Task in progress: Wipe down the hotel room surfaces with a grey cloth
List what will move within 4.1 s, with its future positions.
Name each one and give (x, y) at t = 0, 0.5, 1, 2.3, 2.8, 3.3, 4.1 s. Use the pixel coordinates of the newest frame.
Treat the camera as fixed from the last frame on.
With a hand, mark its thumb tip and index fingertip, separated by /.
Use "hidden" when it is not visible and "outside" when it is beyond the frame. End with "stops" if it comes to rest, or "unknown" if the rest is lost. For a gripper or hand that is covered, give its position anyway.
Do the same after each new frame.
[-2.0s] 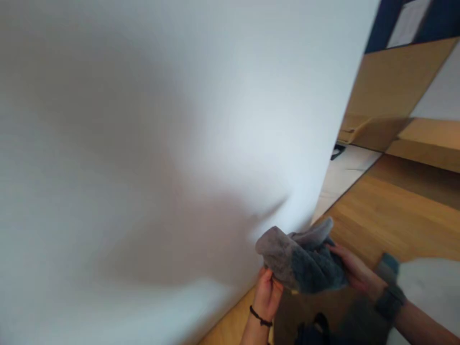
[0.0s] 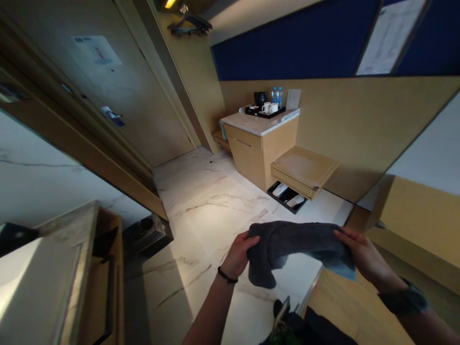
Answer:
grey cloth: (300, 245) (240, 161) (219, 142) (245, 106) (234, 102) (230, 92) (231, 96)
left hand: (261, 239)/(264, 236) (228, 183)/(230, 182) (200, 152)/(200, 153) (252, 113)/(255, 112) (236, 112)/(240, 110) (236, 103)/(239, 102) (237, 105)/(241, 103)
right hand: (330, 237)/(325, 235) (265, 154)/(267, 158) (236, 149)/(237, 150) (258, 116)/(260, 116) (243, 107)/(246, 109) stops

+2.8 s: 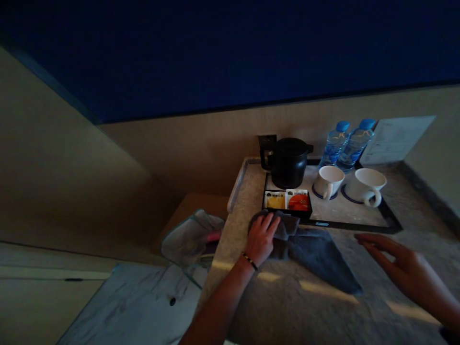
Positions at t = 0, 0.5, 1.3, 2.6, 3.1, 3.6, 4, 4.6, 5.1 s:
grey cloth: (302, 245) (274, 217) (250, 211) (269, 134) (235, 162) (239, 192) stops
left hand: (269, 232)/(279, 219) (287, 224)/(295, 210) (248, 199)/(256, 187) (282, 138)/(281, 143) (252, 165)/(254, 166) unknown
right hand: (364, 247)/(355, 239) (315, 224)/(306, 214) (312, 225)/(301, 210) (288, 176)/(291, 153) (293, 168)/(298, 149) (294, 169)/(299, 150) (295, 169)/(300, 150) (292, 171)/(299, 150) (286, 170)/(297, 148)

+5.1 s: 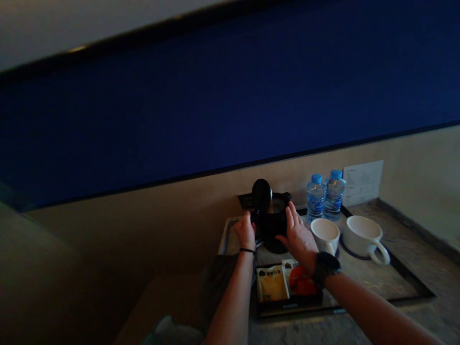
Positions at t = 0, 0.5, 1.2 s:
black electric kettle: (272, 218) (274, 220) (280, 214)
left hand: (247, 213)/(252, 227) (291, 199)/(284, 190) (332, 191)/(323, 168)
right hand: (281, 234)/(287, 208) (285, 236)/(287, 207) (331, 194)/(342, 174)

